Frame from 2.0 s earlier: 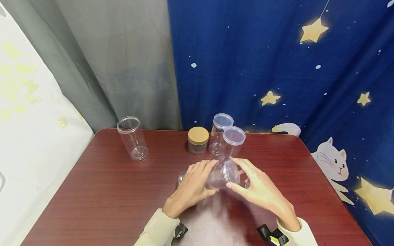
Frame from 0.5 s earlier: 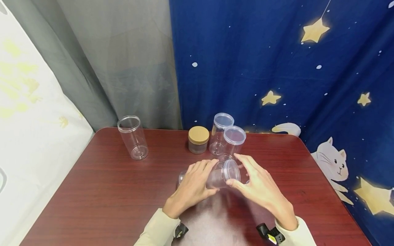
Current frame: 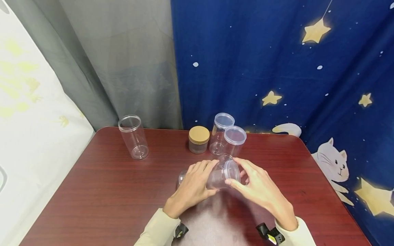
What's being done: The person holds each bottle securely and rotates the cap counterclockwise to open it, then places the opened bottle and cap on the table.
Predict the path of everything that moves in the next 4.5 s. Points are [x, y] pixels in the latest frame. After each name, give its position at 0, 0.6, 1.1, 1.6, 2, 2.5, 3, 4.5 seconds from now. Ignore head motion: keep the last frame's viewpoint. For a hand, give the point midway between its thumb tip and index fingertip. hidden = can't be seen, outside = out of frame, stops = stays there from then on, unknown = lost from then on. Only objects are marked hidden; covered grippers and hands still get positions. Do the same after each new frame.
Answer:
tall clear plastic jar: [208, 176] [207, 176] [206, 175] [204, 175] [201, 174] [196, 173] [191, 168] [167, 157]
clear plastic lid: [231, 173] [231, 173] [231, 172] [230, 171] [235, 170] [239, 171] [242, 171] [259, 171]
left hand: [215, 176] [215, 176] [214, 175] [211, 174] [208, 173] [200, 170] [191, 165] [167, 155]
right hand: [226, 170] [226, 172] [225, 171] [225, 172] [228, 169] [231, 169] [235, 170] [254, 170]

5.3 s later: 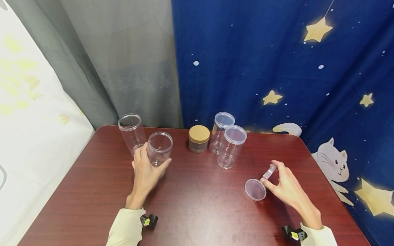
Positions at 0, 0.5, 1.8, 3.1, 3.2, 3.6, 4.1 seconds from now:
tall clear plastic jar: [158, 154] [153, 155] [148, 156] stops
clear plastic lid: [269, 172] [273, 176] [278, 184] [274, 184] stops
left hand: [156, 152] [150, 151] [143, 153] [155, 139] [157, 138] [179, 140] [188, 143]
right hand: [265, 171] [269, 174] [275, 182] [272, 184] stops

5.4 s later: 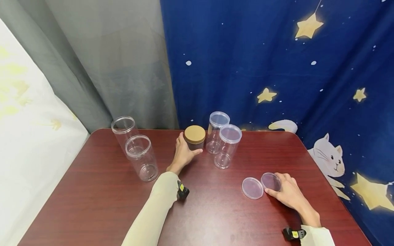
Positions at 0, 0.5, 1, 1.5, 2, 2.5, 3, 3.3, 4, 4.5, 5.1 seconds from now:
short clear plastic jar: [195, 143] [195, 143] [195, 142] [191, 141] [190, 144] [190, 151] [194, 160] [197, 164] [202, 170] [207, 174] [210, 179]
gold screw lid: [195, 134] [195, 134] [195, 134] [191, 133] [191, 136] [191, 144] [196, 152] [199, 155] [206, 162] [211, 168] [221, 175]
left hand: [188, 141] [188, 141] [190, 139] [187, 139] [186, 141] [185, 149] [189, 158] [192, 162] [199, 166] [205, 171] [214, 178]
right hand: [267, 184] [267, 184] [267, 184] [267, 184] [268, 184] [268, 183] [268, 181] [268, 176] [251, 165] [235, 166] [215, 172]

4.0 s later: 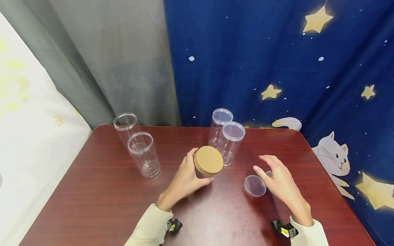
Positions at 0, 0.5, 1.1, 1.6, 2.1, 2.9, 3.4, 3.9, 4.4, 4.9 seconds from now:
short clear plastic jar: [205, 168] [210, 172] [213, 177] stops
gold screw lid: [209, 161] [214, 166] [224, 173] stops
left hand: [201, 164] [208, 169] [217, 176] stops
right hand: [255, 163] [238, 165] [218, 170] [216, 172] [216, 174] [216, 171] [216, 171] [215, 174] [214, 176] [218, 169]

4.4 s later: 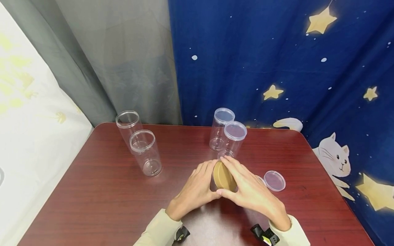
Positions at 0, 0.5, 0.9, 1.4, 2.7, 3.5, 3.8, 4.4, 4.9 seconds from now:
short clear plastic jar: [213, 178] [213, 177] [213, 177] [212, 177] [209, 171] [199, 160] [195, 157] [192, 153] [188, 148]
gold screw lid: [225, 176] [225, 175] [225, 175] [224, 175] [230, 176] [238, 178] [241, 181] [250, 184] [254, 188]
left hand: [217, 177] [218, 177] [217, 176] [216, 176] [209, 171] [196, 160] [193, 157] [188, 152] [184, 147]
right hand: [215, 175] [219, 168] [217, 170] [215, 173] [222, 174] [232, 177] [235, 179] [242, 181] [248, 184]

